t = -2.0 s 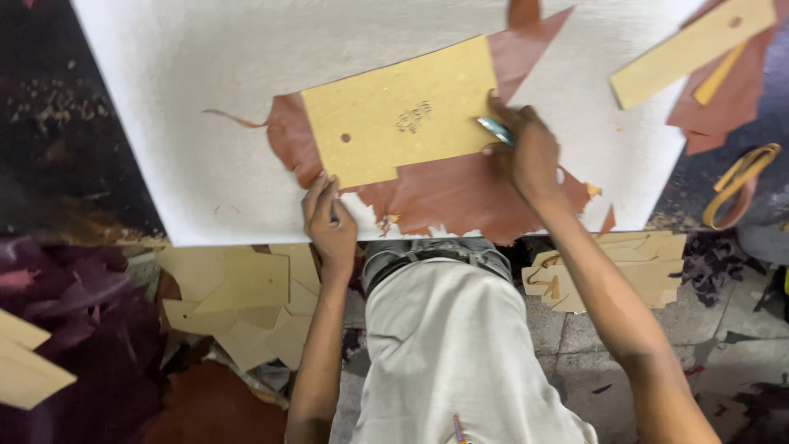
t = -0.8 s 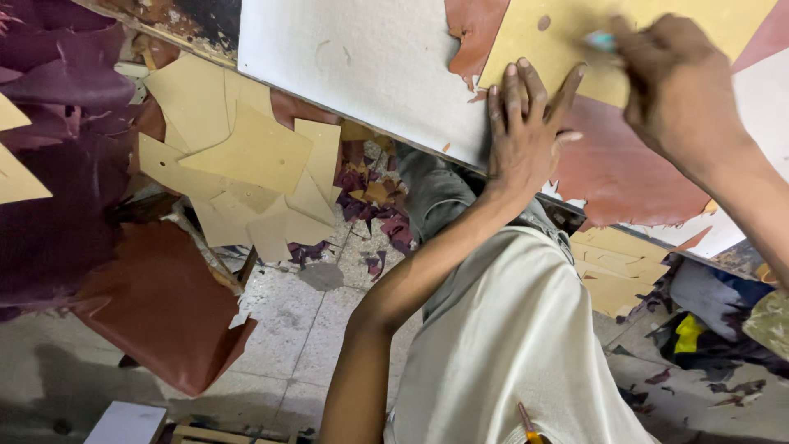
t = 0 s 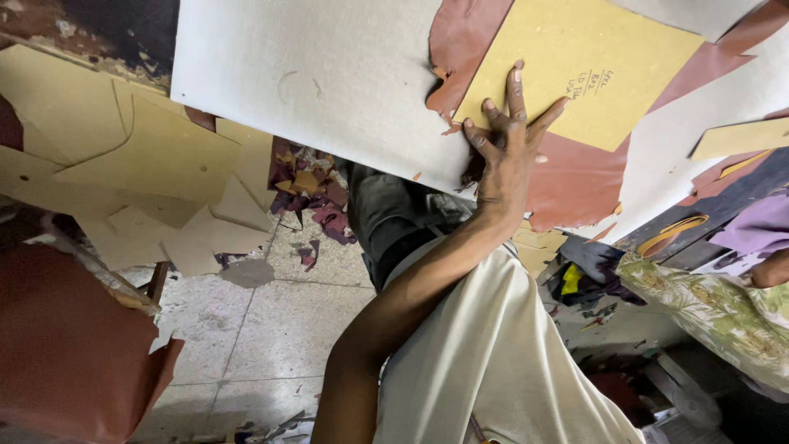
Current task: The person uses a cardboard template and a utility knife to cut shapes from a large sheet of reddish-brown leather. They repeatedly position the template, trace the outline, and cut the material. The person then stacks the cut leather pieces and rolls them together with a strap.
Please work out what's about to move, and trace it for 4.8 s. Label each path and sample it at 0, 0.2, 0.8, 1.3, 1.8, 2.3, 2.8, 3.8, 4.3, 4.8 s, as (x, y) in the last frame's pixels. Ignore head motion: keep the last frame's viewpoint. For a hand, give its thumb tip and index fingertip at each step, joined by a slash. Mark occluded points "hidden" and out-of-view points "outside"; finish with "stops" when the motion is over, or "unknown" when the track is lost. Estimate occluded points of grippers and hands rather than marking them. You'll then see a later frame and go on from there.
notched yellow cardboard template: (579, 68) (579, 68) (579, 68) (579, 68) (579, 68) (579, 68) (587, 101) (616, 98) (611, 133) (611, 133)
teal utility knife: hidden hidden hidden hidden hidden (579, 163) (587, 150) (590, 154) (518, 132) (503, 157)
left hand: (539, 153)/(567, 95) (532, 150)/(565, 97) (502, 132)/(544, 86) (560, 140)/(610, 76) (559, 146)/(562, 94) (549, 136)/(584, 80) (437, 75)/(497, 5) (440, 76)/(493, 14) (475, 50)/(523, 0) unknown

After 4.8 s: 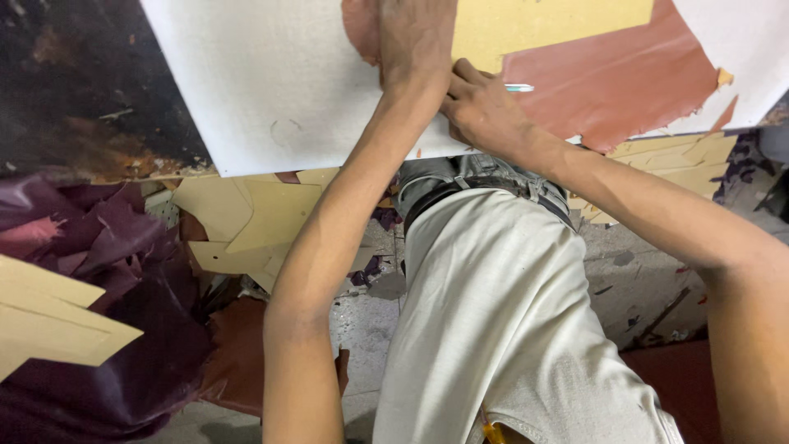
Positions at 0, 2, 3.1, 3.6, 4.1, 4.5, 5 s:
notched yellow cardboard template: (530, 19) (530, 19) outside outside stops
teal utility knife: (515, 89) (608, 40) (683, 11) outside outside outside outside
reddish-brown leather scrap with thin tail: (360, 27) (360, 27) (362, 50) (362, 60) (338, 138) hidden hidden
right hand: (458, 115)/(441, 96) (528, 80)/(507, 48) (684, 18)/(679, 6) unknown

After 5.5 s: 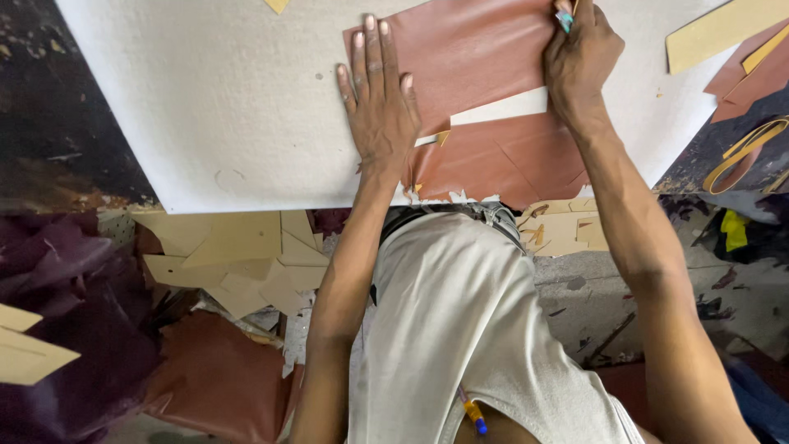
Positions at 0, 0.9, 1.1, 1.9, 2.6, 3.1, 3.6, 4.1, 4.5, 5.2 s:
notched yellow cardboard template: (276, 5) (276, 5) (276, 5) (276, 5) outside (465, 35) (465, 48) (459, 52) (449, 57) (417, 62)
teal utility knife: (563, 20) (563, 48) (572, 44) (610, 26) (539, 94) (592, 108) (561, 100) (558, 99) (558, 102) (596, 54)
notched reddish-brown leather panel: (469, 59) (472, 74) (475, 75) (470, 38) stops
left hand: (410, 78)/(383, 31) (410, 74)/(384, 35) (408, 79)/(386, 43) outside outside outside (324, 67)/(340, 15) (323, 68)/(335, 40) (311, 61)/(328, 48) (492, 110)/(495, 0)
right hand: (565, 22)/(565, 17) (579, 46)/(579, 49) unknown

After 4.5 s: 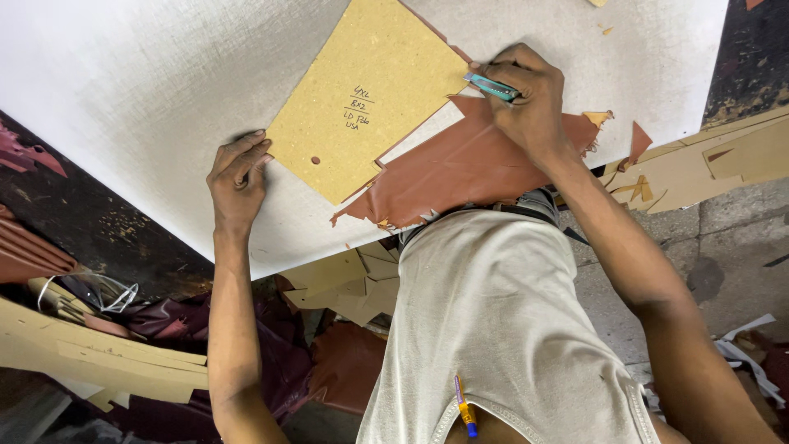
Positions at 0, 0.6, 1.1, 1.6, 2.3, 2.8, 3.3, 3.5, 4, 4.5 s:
notched yellow cardboard template: (366, 99) (347, 114) (347, 114) (347, 114) (370, 107) (114, 135) stops
teal utility knife: (492, 86) (480, 34) (459, 32) (440, 30) (555, 79) (495, 149) (436, 217) (413, 244) (441, 20) outside
reddish-brown leather piece with yellow back: hidden hidden hidden hidden hidden hidden hidden (385, 263) (376, 113) (373, 102)
left hand: (267, 158)/(270, 146) (419, 130)/(351, 51) (450, 113)/(386, 31) (447, 109)/(391, 33) (345, 89)/(318, 31) (306, 47)/(259, 11) (322, 155)/(264, 132) (425, 241)/(388, 188) (310, 151)/(293, 143) (293, 114)/(284, 115)
right hand: (482, 79)/(475, 68) (481, 35)/(480, 3) (416, 1)/(414, 5) (465, 56)/(449, 29) (561, 88)/(559, 69) unknown

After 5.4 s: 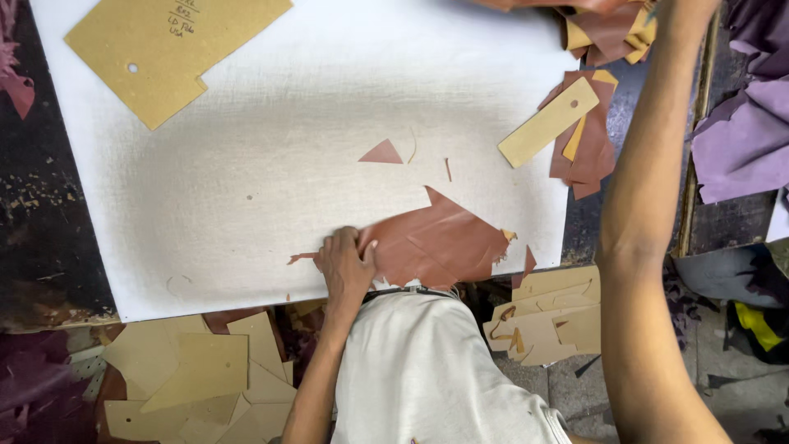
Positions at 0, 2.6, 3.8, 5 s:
small triangular leather scrap: (382, 153) (461, 221) hidden hidden
stack of yellow-backed leather pieces: (610, 30) (610, 30) (610, 30) outside
left hand: (369, 242)/(356, 235) outside (500, 271)/(512, 256) outside

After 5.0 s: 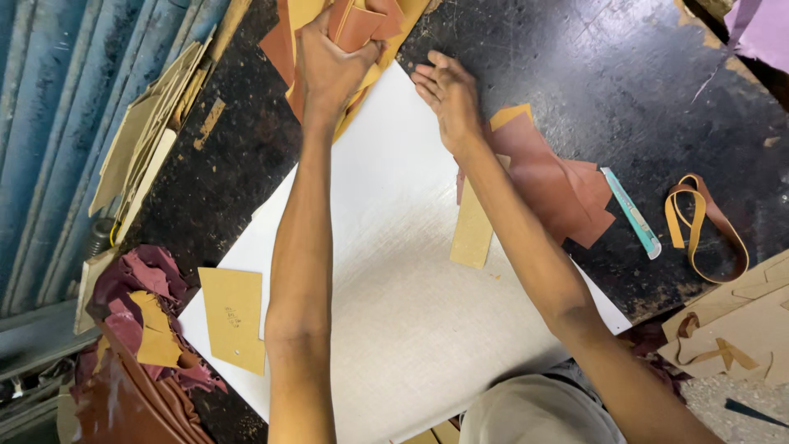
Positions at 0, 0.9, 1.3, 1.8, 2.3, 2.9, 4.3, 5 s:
stack of yellow-backed leather pieces: (345, 43) (256, 374) (310, 375) (299, 367) stops
large yellow-backed leather panel: hidden hidden (292, 361) (279, 378) (207, 427) (426, 313) (419, 327) (483, 320)
left hand: (380, 37)/(364, 8) (265, 437)/(245, 420) (299, 417)/(299, 400) outside (322, 427)/(313, 419) (375, 345)/(363, 336) (376, 346)/(374, 347) (390, 371)/(361, 368)
right hand: (441, 38)/(428, 29) (263, 351)/(252, 319) (287, 354)/(272, 339) (296, 404)/(274, 389) outside/(203, 425) (490, 327)/(485, 290) (471, 320)/(468, 314) (615, 305)/(625, 301)

